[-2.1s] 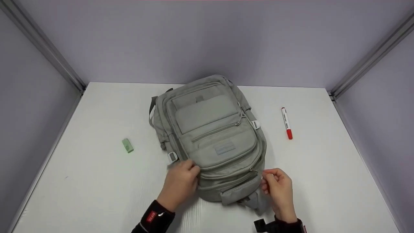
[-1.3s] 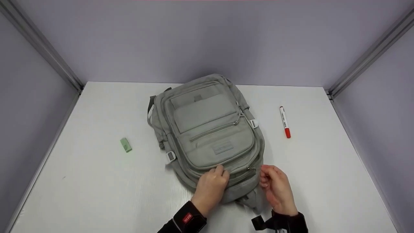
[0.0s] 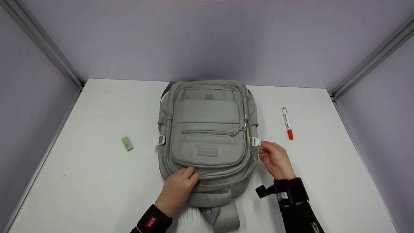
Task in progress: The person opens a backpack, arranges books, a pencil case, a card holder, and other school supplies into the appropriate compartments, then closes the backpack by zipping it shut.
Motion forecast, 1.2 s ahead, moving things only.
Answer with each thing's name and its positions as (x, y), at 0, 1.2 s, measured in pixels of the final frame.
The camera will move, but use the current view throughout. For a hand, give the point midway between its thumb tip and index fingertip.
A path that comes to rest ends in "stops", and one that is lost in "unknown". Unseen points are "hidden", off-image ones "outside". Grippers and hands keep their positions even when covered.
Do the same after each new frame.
right hand: (261, 143) (262, 115)

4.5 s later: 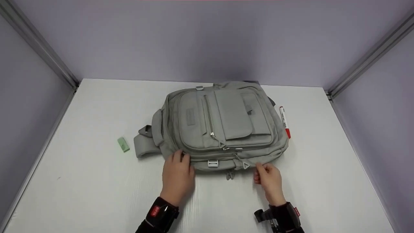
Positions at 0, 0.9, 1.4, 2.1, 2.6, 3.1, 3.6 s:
left hand: (191, 160) (238, 152) (226, 161) (197, 158) (179, 146) (184, 146) (184, 148)
right hand: (256, 168) (252, 146) (252, 146) (251, 145) (251, 146) (225, 166) (210, 146)

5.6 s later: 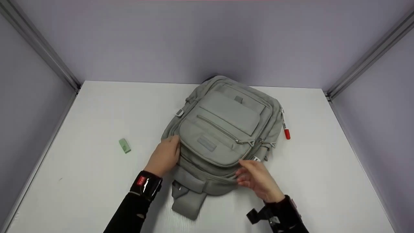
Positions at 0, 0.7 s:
right hand: (237, 162) (223, 161)

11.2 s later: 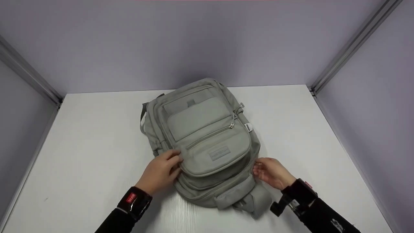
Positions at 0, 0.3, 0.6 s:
left hand: (179, 163) (170, 141) (172, 134)
right hand: (253, 163) (242, 183) (235, 188)

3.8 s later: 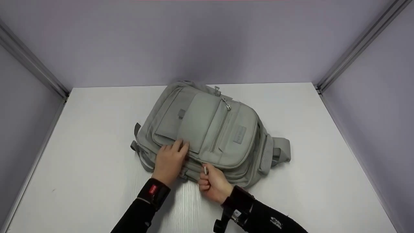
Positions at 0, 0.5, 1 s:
right hand: (203, 169) (238, 174) (257, 163)

